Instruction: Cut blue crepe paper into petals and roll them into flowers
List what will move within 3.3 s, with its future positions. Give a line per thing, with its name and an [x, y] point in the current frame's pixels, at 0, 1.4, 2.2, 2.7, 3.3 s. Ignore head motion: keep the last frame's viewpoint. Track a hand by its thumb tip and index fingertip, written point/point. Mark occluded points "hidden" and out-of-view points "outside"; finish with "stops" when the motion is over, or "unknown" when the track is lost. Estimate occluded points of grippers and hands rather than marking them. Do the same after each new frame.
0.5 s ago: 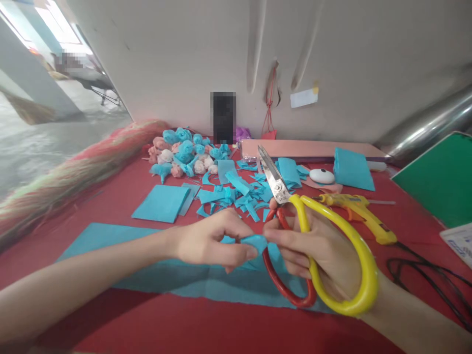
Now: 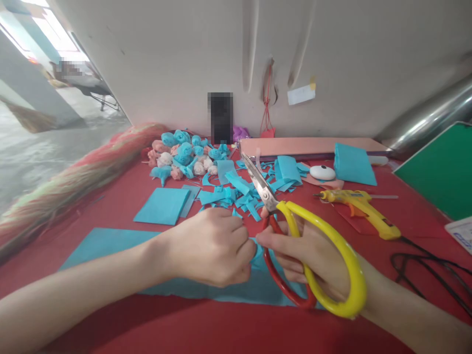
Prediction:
scissors with yellow and red handles: [284, 216] [310, 202] [305, 201] [279, 247] [279, 250]
small folded blue crepe paper piece: [256, 249] [262, 246] [253, 233] [222, 193] [218, 189]
left hand: [248, 249]/[232, 259] [272, 257]/[263, 281] [264, 242]/[241, 277] [233, 198]/[224, 239] [227, 193]/[226, 235]
right hand: [252, 233]/[265, 232] [265, 246]/[275, 210] [283, 233]/[271, 207] [242, 257]/[246, 245] [254, 252]/[250, 255]

